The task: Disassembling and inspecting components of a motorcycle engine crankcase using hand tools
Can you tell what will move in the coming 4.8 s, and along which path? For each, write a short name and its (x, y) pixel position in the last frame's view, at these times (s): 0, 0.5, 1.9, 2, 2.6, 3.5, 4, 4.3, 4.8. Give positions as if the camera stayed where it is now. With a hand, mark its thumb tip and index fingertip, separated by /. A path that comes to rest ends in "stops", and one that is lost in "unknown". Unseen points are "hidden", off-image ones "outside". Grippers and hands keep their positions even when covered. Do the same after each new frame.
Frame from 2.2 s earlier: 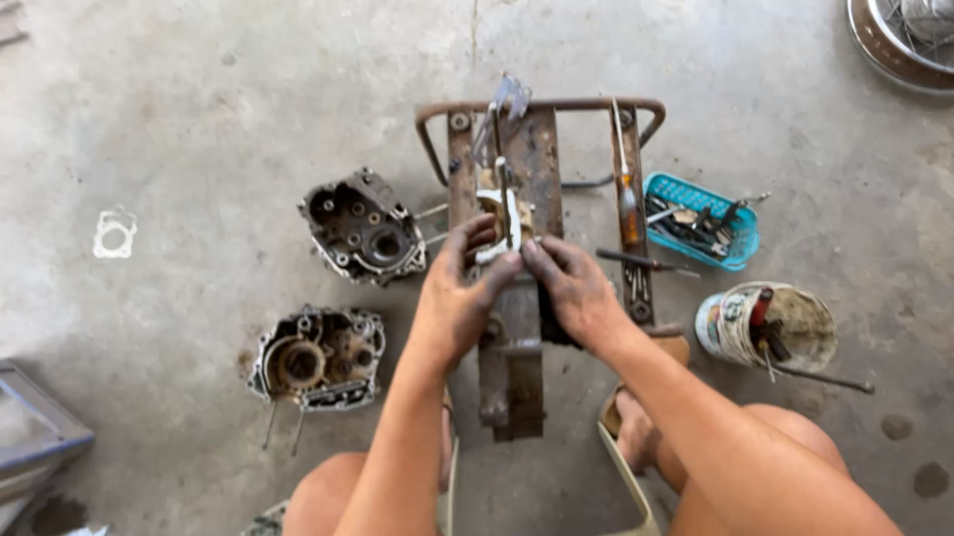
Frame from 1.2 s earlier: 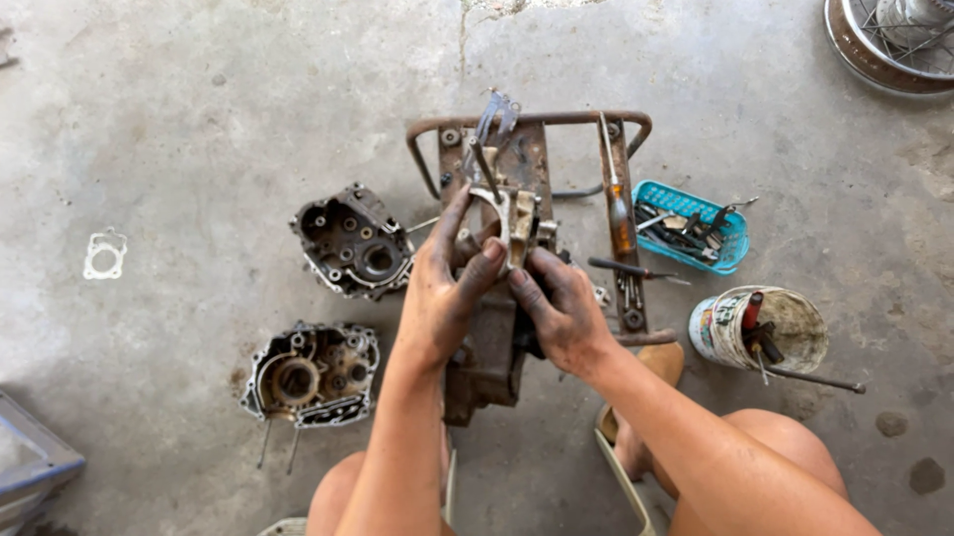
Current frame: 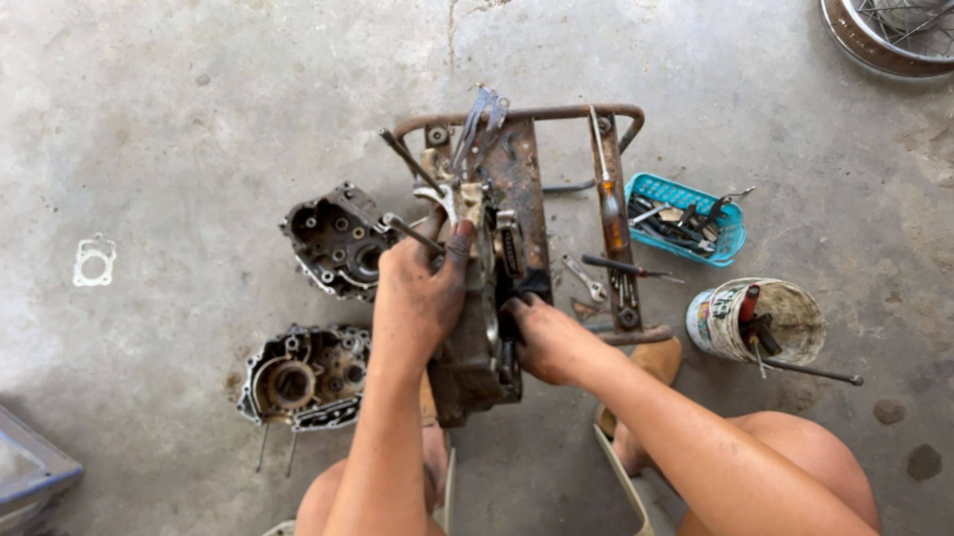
black rag: (513, 319) (527, 324) (546, 313) (568, 318) (515, 322) (535, 357) (524, 347) (533, 344) (532, 351)
left hand: (466, 230)/(454, 213) (461, 230)/(454, 213) (444, 241)/(447, 264) (444, 242)/(445, 264) (455, 243)/(453, 266) (470, 244)/(449, 291) (476, 243)/(452, 287) (462, 244)/(442, 285) (458, 244)/(454, 274)
right hand: (522, 343)/(512, 310) (538, 351)/(549, 328) (559, 336)/(570, 324) (566, 325)/(575, 307) (540, 322)/(527, 305) (546, 362)/(528, 356) (542, 356)/(519, 353) (530, 324)/(518, 305) (502, 342)/(494, 315)

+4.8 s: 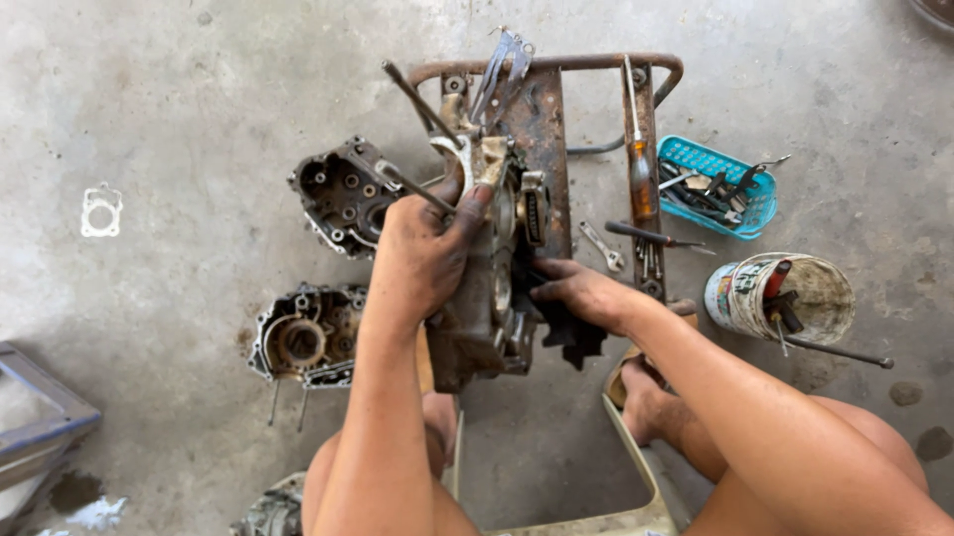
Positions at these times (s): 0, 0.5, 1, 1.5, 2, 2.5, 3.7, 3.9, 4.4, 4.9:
crankcase half with long studs: (480, 259) (479, 253) (480, 255) (480, 254) (479, 254) (479, 254) (482, 255) (481, 254) (472, 254) (457, 254)
black rag: (563, 316) (547, 292) (538, 288) (542, 298) (553, 313) (539, 292) (542, 300) (532, 290) (527, 290) (530, 306)
left hand: (486, 194)/(479, 227) (473, 198)/(474, 225) (476, 200)/(478, 216) (476, 196)/(477, 219) (475, 197)/(478, 220) (477, 198)/(478, 221) (485, 203)/(471, 238) (484, 200)/(468, 238) (473, 207)/(467, 233) (428, 215)/(431, 238)
right hand: (523, 303)/(514, 274) (539, 294)/(527, 276) (541, 292)/(559, 307) (545, 315)/(522, 273) (529, 324)/(514, 283) (555, 308)/(531, 272) (543, 307)/(520, 276) (545, 306)/(523, 276) (538, 311)/(520, 282) (548, 318)/(505, 284)

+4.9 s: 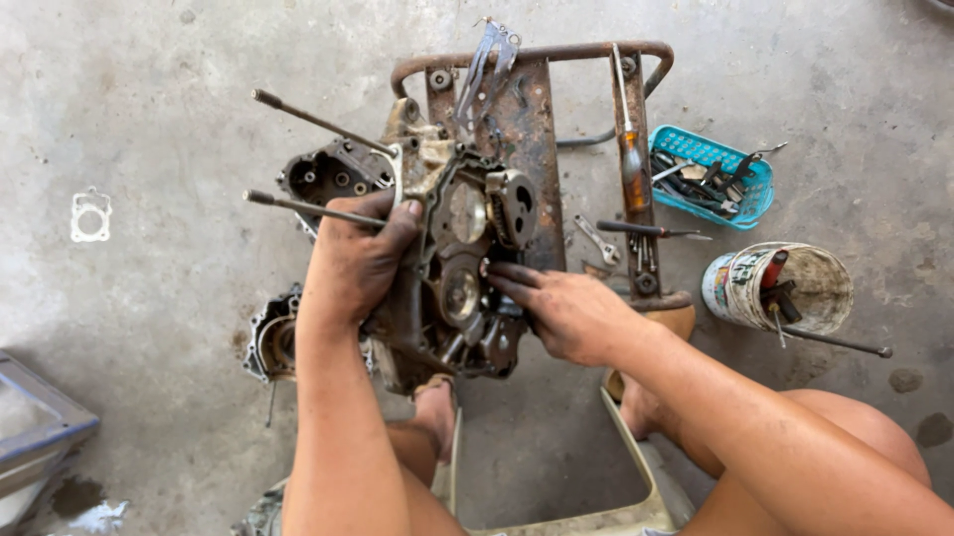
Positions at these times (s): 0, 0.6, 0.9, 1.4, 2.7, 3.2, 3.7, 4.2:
crankcase half with long studs: (444, 256) (447, 258) (447, 254) (450, 254) (486, 266) (486, 261) (486, 251) (486, 252)
black rag: (522, 305) (535, 328) (523, 277) (519, 280) (526, 305) (523, 298) stops
left hand: (413, 216)/(416, 240) (430, 221)/(434, 249) (428, 217)/(431, 244) (438, 212)/(439, 244) (469, 252)/(482, 244) (491, 209)/(444, 197) (505, 218)/(430, 198) (504, 227)/(450, 196)
right hand: (540, 317)/(496, 284) (531, 317)/(496, 284) (543, 313)/(516, 296) (520, 318)/(515, 325) (521, 345)/(522, 336) (518, 345)/(507, 332) (513, 341)/(508, 334) (509, 341)/(501, 345)

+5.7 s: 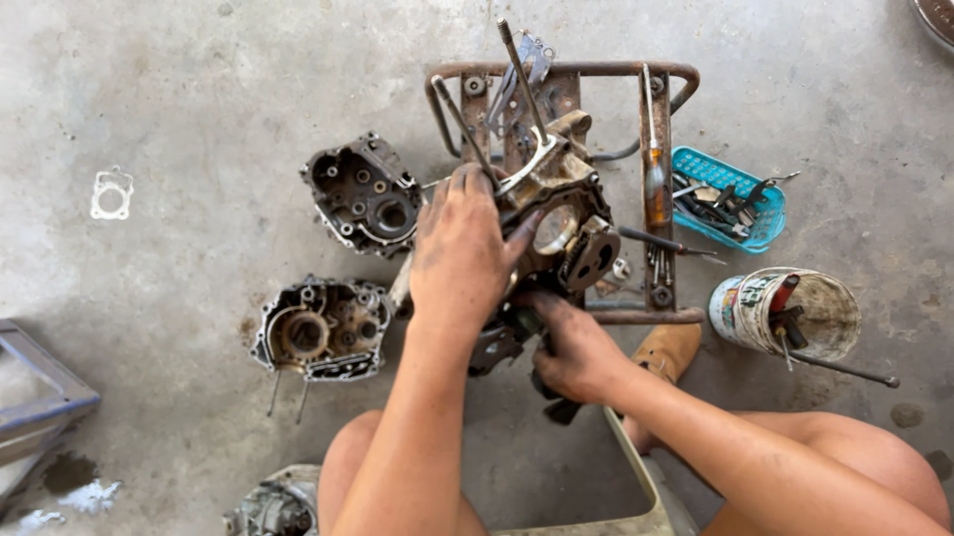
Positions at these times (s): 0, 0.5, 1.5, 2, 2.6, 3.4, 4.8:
crankcase half with long studs: (514, 250) (510, 252) (528, 258) (566, 261) (550, 232) (482, 240) (514, 229)
black rag: (556, 390) (647, 323) (669, 301) (666, 318) (642, 273) (578, 419) (563, 337)
left hand: (539, 223)/(484, 194) (535, 225)/(482, 196) (551, 273)/(514, 225) (569, 290)/(548, 247) (541, 246)/(449, 168) (433, 298)/(387, 237) (433, 275)/(375, 234)
right hand: (535, 353)/(521, 300) (566, 339)/(543, 321) (587, 265)/(612, 180) (600, 280)/(640, 225) (617, 265)/(658, 229) (535, 346)/(511, 307) (534, 268)/(525, 262)

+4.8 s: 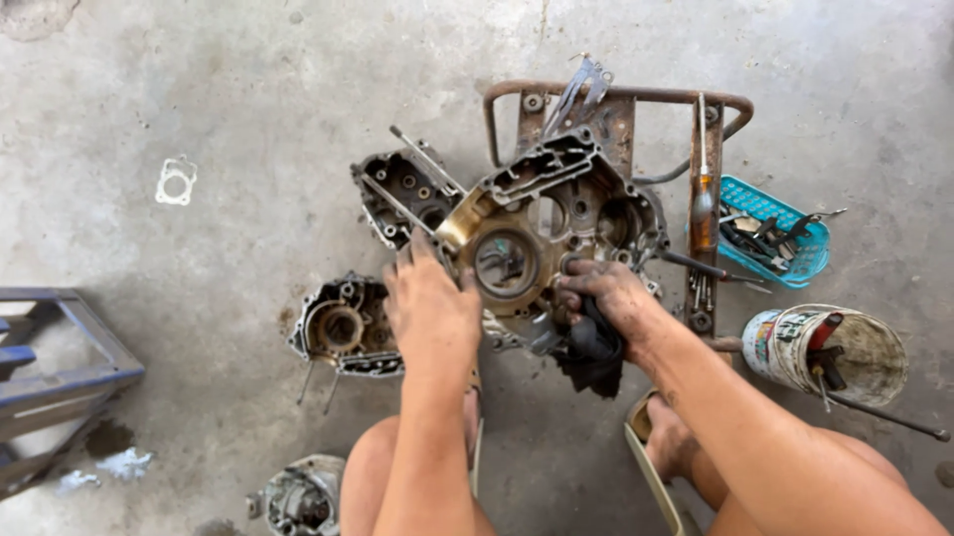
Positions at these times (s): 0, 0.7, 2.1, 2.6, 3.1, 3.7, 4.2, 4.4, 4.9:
black rag: (590, 350) (582, 351) (633, 366) (632, 367) (631, 366) (573, 259) (527, 247) (525, 253) (508, 255)
left hand: (469, 279)/(417, 237) (540, 306)/(536, 286) (570, 300)/(555, 299) (563, 293)/(550, 291) (572, 295)/(551, 292) (575, 256)/(562, 249) (545, 286)/(538, 258) (543, 282)/(531, 266) (520, 276)/(496, 264)
right hand: (566, 280)/(557, 274) (554, 283)/(547, 282) (589, 305)/(573, 286) (590, 305)/(574, 283) (590, 307)/(578, 274) (589, 225)/(580, 210) (576, 265)/(570, 239) (570, 286)/(561, 247) (587, 273)/(577, 245)

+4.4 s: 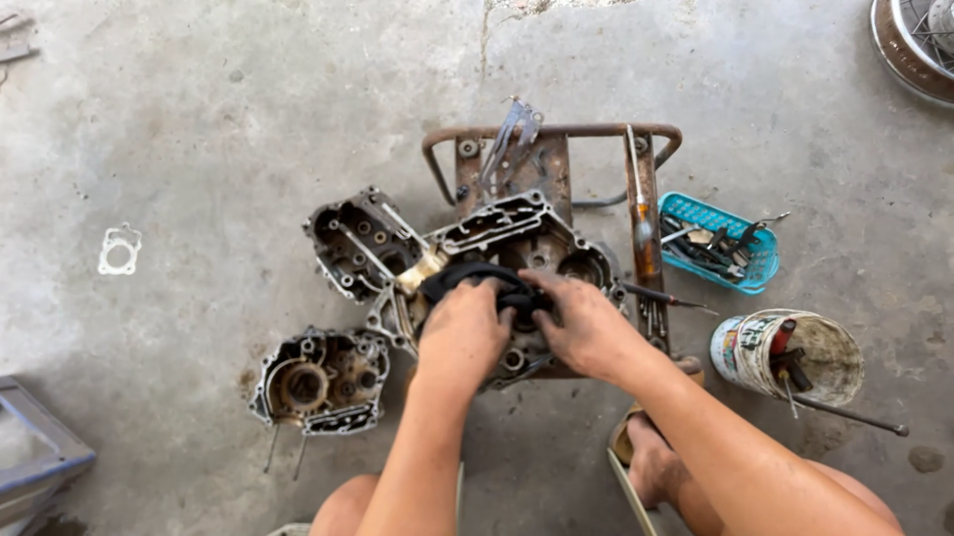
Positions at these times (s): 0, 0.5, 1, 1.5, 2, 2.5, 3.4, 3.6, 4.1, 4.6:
black rag: (486, 289) (469, 292) (476, 290) (483, 292) (433, 304) stops
left hand: (508, 315)/(496, 298) (484, 311)/(460, 300) (487, 319)/(488, 306) (496, 318)/(484, 295) (524, 307)/(511, 285) (591, 309)/(582, 279) (606, 304)/(603, 282) (601, 291)/(569, 295) (644, 302)/(633, 274) (676, 275)/(674, 259)
right hand: (534, 318)/(521, 279) (549, 303)/(537, 275) (546, 328)/(535, 316) (524, 323)/(527, 309) (531, 328)/(525, 295) (588, 334)/(587, 284) (606, 332)/(606, 290) (605, 322)/(611, 268) (667, 310)/(656, 263) (738, 285)/(733, 249)

